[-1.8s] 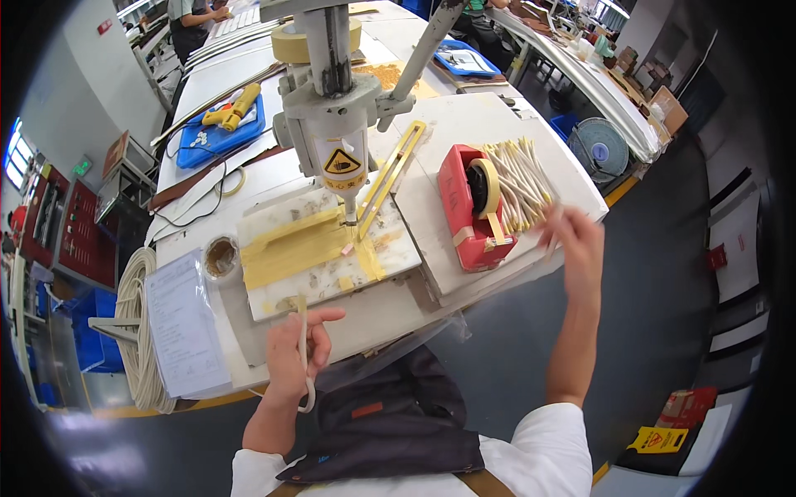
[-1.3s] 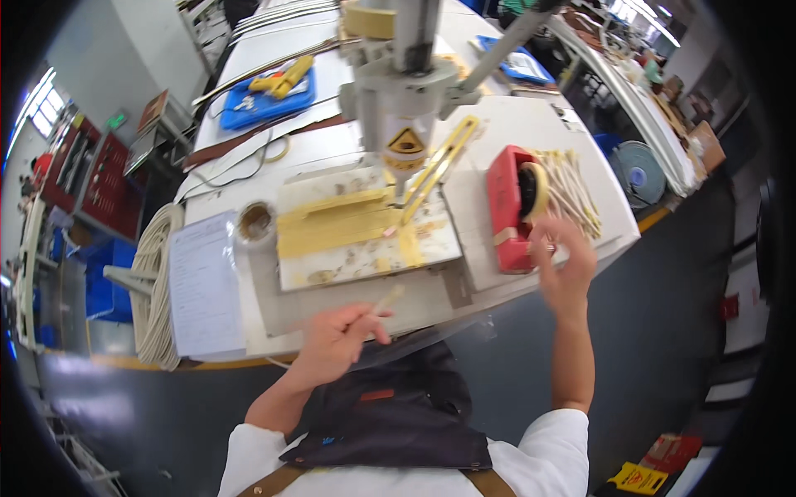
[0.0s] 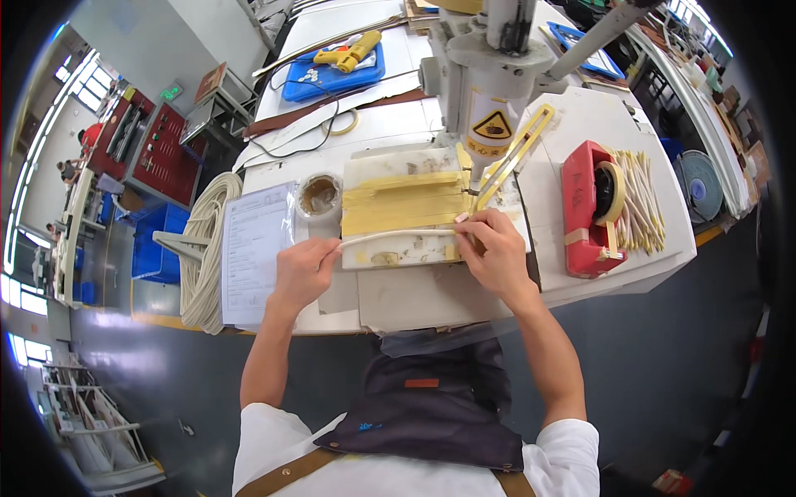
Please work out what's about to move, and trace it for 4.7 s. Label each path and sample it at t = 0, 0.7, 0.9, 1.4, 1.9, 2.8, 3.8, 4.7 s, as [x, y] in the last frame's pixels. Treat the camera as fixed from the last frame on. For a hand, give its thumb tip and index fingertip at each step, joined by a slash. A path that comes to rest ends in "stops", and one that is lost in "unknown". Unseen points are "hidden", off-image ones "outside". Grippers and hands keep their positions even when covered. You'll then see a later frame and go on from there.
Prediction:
long white cord: [367, 236] [456, 302] [488, 318] [501, 294] [506, 319] [483, 351] [495, 344] [499, 351]
strip of yellow masking tape: hidden [599, 234] [611, 237] [599, 273] [505, 347] [493, 349] [505, 351] [507, 344]
left hand: [336, 252]/[338, 246] [411, 332]/[422, 337] [446, 338]/[455, 340] [466, 315]/[475, 317] [482, 335]/[490, 326] [498, 357]/[493, 340] [482, 352]/[492, 331] [494, 358]/[490, 361]
right hand: [463, 236]/[463, 229] [605, 230]/[601, 243] [621, 227]/[609, 238] [598, 274]/[589, 278] [505, 349]/[510, 350] [500, 352]/[509, 344] [515, 354]/[508, 330] [503, 336]/[512, 313]

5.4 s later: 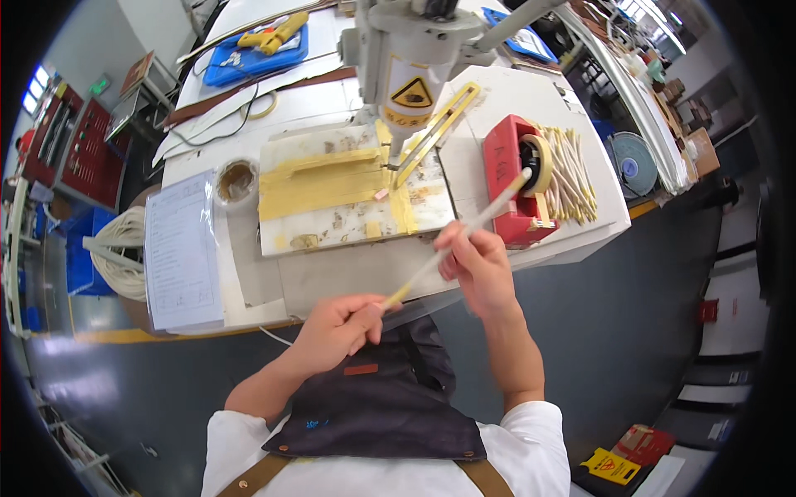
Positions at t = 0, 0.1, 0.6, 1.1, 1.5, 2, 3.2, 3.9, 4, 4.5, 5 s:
long white cord: [392, 302] [381, 276] [366, 203] [364, 202] [366, 203] [365, 201] [364, 202] [321, 213] [326, 196] [317, 188] [303, 192]
short white cord piece: hidden hidden hidden hidden hidden hidden hidden [415, 151] [417, 148] [409, 154] [518, 255]
press lever with red knob: [520, 19] [520, 19] [520, 19] [520, 19] [520, 19] [520, 19] [528, 113] [550, 0] stops
strip of yellow masking tape: [398, 296] [398, 265] [391, 190] [389, 184] hidden hidden hidden hidden hidden hidden hidden
left hand: [381, 308]/[394, 308] [361, 297]/[365, 281] [345, 227]/[347, 217] [345, 219]/[348, 209] [351, 215]/[354, 205] [349, 215]/[352, 208] [352, 212]/[357, 206] [339, 202]/[334, 200] [337, 196]/[335, 195] [331, 182]/[326, 185] [318, 181]/[316, 182]
right hand: [457, 235]/[436, 240] [457, 207]/[437, 213] [424, 148]/[426, 148] [420, 145]/[428, 138] [423, 147]/[428, 129] [420, 148]/[423, 132] [654, 239]/[602, 232] [431, 172]/[424, 144] [413, 178]/[403, 158] [415, 160]/[410, 154] [511, 240]/[528, 216]

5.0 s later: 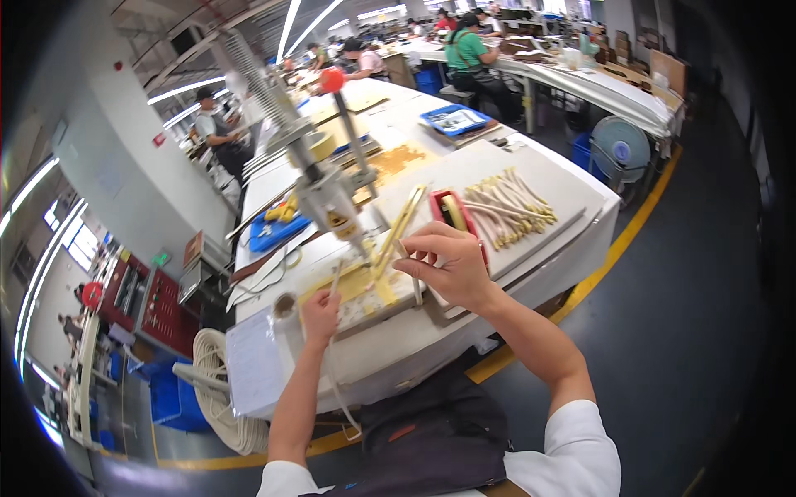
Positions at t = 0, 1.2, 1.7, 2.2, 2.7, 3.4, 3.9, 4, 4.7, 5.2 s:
long white cord: [331, 304] [384, 344] [322, 324] [326, 325] [332, 327] [318, 390] [419, 317] [415, 312] [416, 327] [430, 338]
strip of yellow masking tape: hidden hidden hidden hidden hidden [479, 241] [493, 260] [499, 266] [412, 339] [415, 352]
left hand: [338, 294]/[338, 296] [388, 353]/[387, 341] [304, 338]/[300, 333] [306, 343]/[304, 340] [303, 341]/[303, 338] [322, 369]/[329, 370] [391, 346]/[404, 347] [390, 341]/[402, 340] [402, 346]/[406, 333] [413, 350]/[418, 348]
right hand: [400, 264]/[399, 246] [395, 334]/[388, 318] [380, 305]/[379, 299] [382, 302]/[381, 295] [388, 295]/[385, 283] [479, 240]/[485, 248] [495, 273]/[495, 281] [497, 274]/[500, 281] [409, 344]/[422, 345] [416, 353]/[424, 343]

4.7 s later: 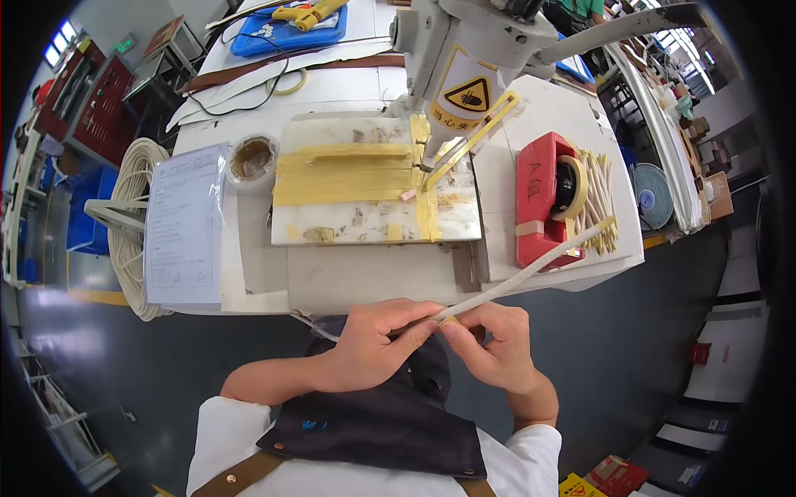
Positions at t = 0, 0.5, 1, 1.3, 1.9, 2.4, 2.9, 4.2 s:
long white cord: [460, 307] [474, 334] [479, 333] [474, 333] [465, 336] [461, 339] [461, 322] [393, 197]
strip of yellow masking tape: [446, 319] [444, 341] [453, 342] [458, 344] [447, 344] [437, 343] [439, 329] [419, 180]
left hand: [431, 326]/[442, 306] [442, 337]/[444, 330] [451, 353]/[447, 335] [449, 348]/[445, 374] [416, 338]/[430, 323] [422, 341]/[420, 357] [429, 333]/[424, 320] [362, 223]/[369, 213]
right hand: [443, 329]/[454, 332] [449, 346]/[464, 338] [467, 328]/[465, 321] [459, 333]/[464, 300] [451, 353]/[446, 326] [438, 348]/[440, 333] [438, 338]/[435, 323] [448, 153]/[458, 141]

